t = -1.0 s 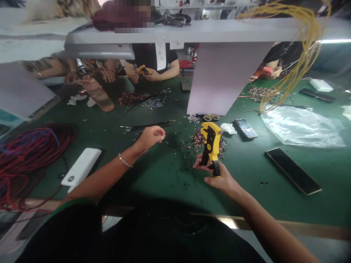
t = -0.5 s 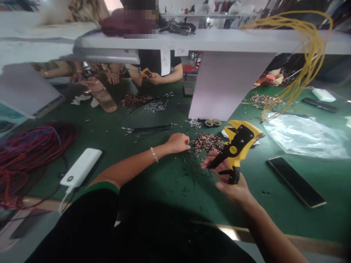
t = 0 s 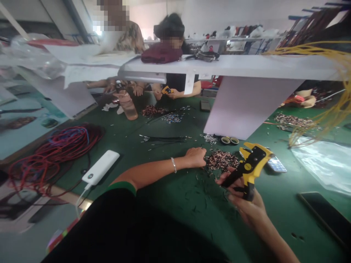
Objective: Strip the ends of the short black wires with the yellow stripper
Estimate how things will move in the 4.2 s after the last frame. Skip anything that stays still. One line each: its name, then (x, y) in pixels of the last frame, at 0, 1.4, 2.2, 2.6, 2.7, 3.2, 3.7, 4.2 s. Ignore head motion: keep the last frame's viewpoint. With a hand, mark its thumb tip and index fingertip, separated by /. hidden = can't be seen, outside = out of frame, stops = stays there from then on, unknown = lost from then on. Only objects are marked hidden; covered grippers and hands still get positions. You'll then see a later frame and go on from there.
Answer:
yellow and black wire stripper: (250, 168) (254, 167) (241, 169) (231, 172) (230, 172) (229, 175) stops
short black wire: hidden (205, 160) (204, 155) (204, 152) (204, 153) (207, 156) stops
left hand: (201, 163)/(203, 158) (201, 162)/(203, 161) (202, 155)/(205, 156) (204, 152)/(205, 154) (205, 153)/(206, 155) (207, 154)/(209, 158) (209, 156)/(210, 160) (209, 159)/(208, 162)
right hand: (230, 193)/(231, 171) (231, 182)/(234, 164) (228, 188)/(226, 168) (225, 196)/(216, 175) (225, 197)/(215, 176) (224, 199)/(212, 179) (224, 200)/(213, 182) (223, 201)/(213, 185)

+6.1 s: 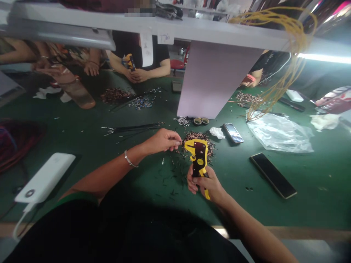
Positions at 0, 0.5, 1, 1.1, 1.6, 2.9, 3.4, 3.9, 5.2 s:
yellow and black wire stripper: (200, 161) (201, 160) (211, 153) (205, 154) (199, 158) (199, 160) (199, 161) (200, 163) (203, 158)
right hand: (191, 181)/(192, 175) (197, 185)/(196, 178) (204, 175)/(199, 164) (202, 177)/(196, 165) (197, 182)/(189, 169) (195, 184)/(188, 172) (195, 184)/(190, 174) (192, 184)/(192, 177) (196, 179)/(192, 167)

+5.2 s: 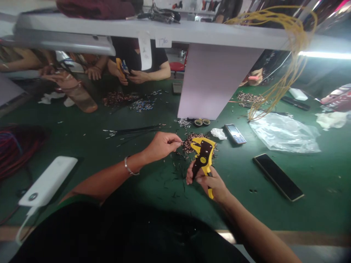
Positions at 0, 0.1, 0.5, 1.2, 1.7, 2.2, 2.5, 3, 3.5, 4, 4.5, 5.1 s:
yellow and black wire stripper: (204, 159) (204, 160) (205, 163) (196, 162) (195, 162) (204, 152) (200, 149) (184, 154) (182, 151) (181, 143) (187, 153) (174, 155)
short black wire: (179, 145) (179, 144) (182, 149) (182, 156) (180, 152) (182, 152) hidden hidden hidden (203, 150) (211, 148) (202, 154)
left hand: (180, 144)/(181, 146) (180, 144)/(181, 146) (186, 148)/(185, 149) (191, 157)/(188, 155) (188, 150)/(186, 149) (188, 147)/(187, 148) (197, 162)/(197, 153) (193, 155)/(193, 150) (192, 156)/(194, 153) (189, 146)/(194, 146) (185, 174)/(194, 159) (166, 180)/(187, 160)
right hand: (197, 181)/(193, 169) (197, 182)/(192, 169) (196, 182)/(192, 170) (186, 184)/(188, 180) (188, 179)/(189, 175) (194, 165)/(195, 159) (193, 157)/(194, 156) (177, 163)/(180, 153) (178, 161)/(182, 153) (204, 152)/(204, 143) (211, 146)/(208, 148) (205, 153)/(203, 153)

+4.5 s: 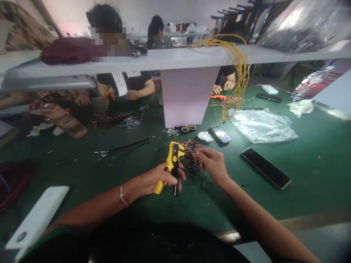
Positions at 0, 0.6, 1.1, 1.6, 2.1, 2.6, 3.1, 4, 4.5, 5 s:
yellow and black wire stripper: (174, 162) (162, 167) (162, 173) (162, 174) (162, 175) (162, 174) (161, 173) (162, 169) (160, 167) (162, 166)
short black wire: (196, 153) (188, 161) (186, 164) (185, 164) (185, 166) (184, 166) (184, 167) (184, 167) (184, 166) (184, 163)
left hand: (174, 183)/(182, 167) (157, 193)/(176, 169) (157, 201)/(173, 183) (158, 201)/(172, 186) (159, 200)/(170, 192) (159, 198)/(169, 189) (165, 193)/(167, 189) (161, 191)/(166, 182) (156, 189)/(169, 180) (153, 199)/(174, 170)
right hand: (195, 151)/(194, 154) (191, 159)/(190, 160) (189, 163)/(188, 164) (187, 164)/(187, 166) (186, 165)/(186, 167) (186, 166)/(186, 168) (185, 166)/(185, 169) (185, 166)/(184, 168) (187, 166)/(184, 169) (190, 164)/(183, 163)

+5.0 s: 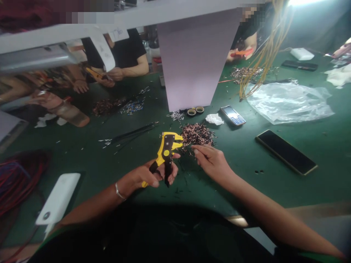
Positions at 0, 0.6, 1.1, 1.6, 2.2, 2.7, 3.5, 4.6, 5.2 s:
yellow and black wire stripper: (167, 153) (166, 151) (163, 150) (168, 155) (170, 157) (170, 157) (168, 156) (170, 159) (170, 160)
short black wire: (191, 149) (191, 153) (193, 155) (192, 155) (184, 166) (182, 166) (181, 164) (190, 153) (190, 154)
left hand: (158, 188)/(180, 158) (156, 181)/(177, 162) (156, 178)/(175, 158) (161, 185)/(171, 174) (166, 186)/(170, 177) (172, 178)/(177, 171) (174, 171)/(169, 168) (166, 187)/(180, 171) (169, 187)/(176, 176)
right hand: (197, 151)/(189, 150) (196, 153)/(190, 154) (197, 155)/(194, 159) (196, 155)/(190, 156) (188, 172)/(182, 169) (187, 173)/(180, 172) (185, 167)/(180, 166) (192, 153)/(190, 155) (192, 154)/(191, 157)

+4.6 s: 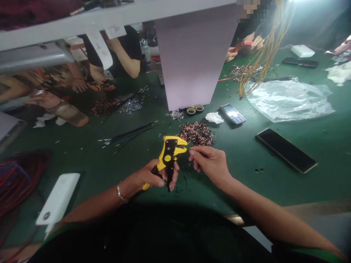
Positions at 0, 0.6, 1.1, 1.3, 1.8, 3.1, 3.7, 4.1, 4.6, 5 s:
yellow and black wire stripper: (168, 158) (168, 159) (167, 158) (166, 159) (167, 158) (164, 143) (160, 144) (157, 149) (163, 152) (157, 147)
short black wire: (189, 152) (189, 153) (188, 153) (186, 153) (187, 160) hidden hidden hidden hidden hidden
left hand: (164, 186)/(178, 170) (167, 186)/(174, 175) (172, 181)/(172, 175) (172, 183)/(169, 177) (172, 180)/(170, 173) (179, 162)/(172, 152) (176, 163)/(171, 161) (173, 167)/(168, 163) (173, 169)/(167, 168) (170, 166)/(167, 163)
right hand: (191, 152)/(189, 154) (191, 153)/(189, 156) (189, 153)/(188, 154) (188, 154)/(188, 155) (183, 162)/(182, 148) (160, 176)/(167, 168) (156, 179)/(161, 161) (184, 147)/(187, 134) (184, 141)/(184, 144) (189, 140)/(189, 142)

